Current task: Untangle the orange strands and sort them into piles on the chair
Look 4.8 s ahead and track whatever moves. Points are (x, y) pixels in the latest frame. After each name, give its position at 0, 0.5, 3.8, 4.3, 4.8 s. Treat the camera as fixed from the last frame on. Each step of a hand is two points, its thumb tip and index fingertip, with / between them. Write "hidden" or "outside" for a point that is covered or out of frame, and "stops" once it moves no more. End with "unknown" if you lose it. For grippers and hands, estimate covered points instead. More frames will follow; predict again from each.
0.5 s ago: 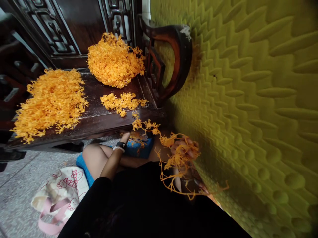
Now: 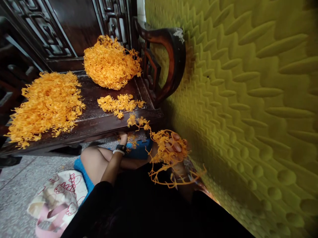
tangled bunch of orange strands: hidden (162, 143) hidden (158, 130) (155, 145)

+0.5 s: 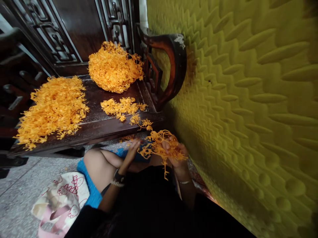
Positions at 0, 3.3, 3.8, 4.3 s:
tangled bunch of orange strands: (164, 147) hidden (159, 134) (156, 149)

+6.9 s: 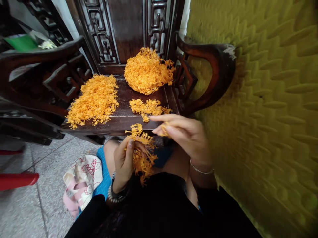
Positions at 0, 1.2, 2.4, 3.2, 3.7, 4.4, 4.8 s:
tangled bunch of orange strands: (141, 152) (150, 156) (145, 147) (153, 149) (152, 150) (158, 155) (159, 170)
left hand: (131, 141)/(142, 147) (145, 145)/(144, 154) (142, 130)/(142, 141) (136, 130)/(139, 137) (139, 131)/(142, 134) (154, 142)/(153, 154) (139, 140)/(141, 157)
right hand: (169, 132)/(163, 137) (148, 135)/(153, 147) (145, 129)/(152, 141) (168, 113)/(169, 112) (157, 127)/(158, 134) (156, 132)/(163, 144) (179, 118)/(175, 131)

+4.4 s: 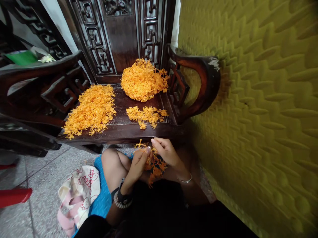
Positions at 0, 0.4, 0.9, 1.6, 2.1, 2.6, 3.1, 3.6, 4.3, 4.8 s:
tangled bunch of orange strands: (155, 163) (155, 179) (151, 156) (150, 174) (149, 180) (147, 174) (144, 168) (144, 165) (140, 153) (122, 158)
left hand: (151, 150)/(150, 162) (135, 150)/(138, 166) (142, 142)/(145, 147) (147, 145)/(148, 154) (144, 147)/(145, 163) unknown
right hand: (152, 140)/(159, 151) (174, 125)/(171, 138) (163, 120)/(164, 115) (154, 146)/(158, 159) (158, 147)/(159, 156) (160, 133)/(160, 141) (162, 119)/(163, 117) (161, 120)/(162, 121) (149, 142)/(149, 149) (182, 117)/(178, 128)

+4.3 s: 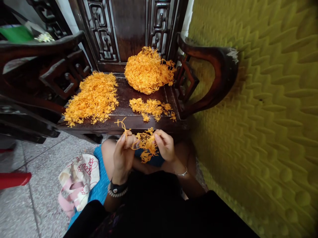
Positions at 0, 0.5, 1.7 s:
tangled bunch of orange strands: (146, 144) (129, 147) (133, 155)
left hand: (125, 135)/(131, 137) (91, 148)/(93, 150) (108, 131)/(115, 139)
right hand: (155, 134)/(154, 141) (192, 111)/(186, 122) (134, 162)/(133, 156)

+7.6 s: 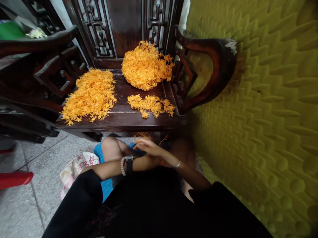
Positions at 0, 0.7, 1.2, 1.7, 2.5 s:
tangled bunch of orange strands: hidden hidden (153, 157) (151, 157) (148, 165)
right hand: (136, 144)/(134, 147) (137, 163)/(133, 146) (150, 150)/(149, 152) (144, 149)/(149, 155) (150, 158)/(159, 166)

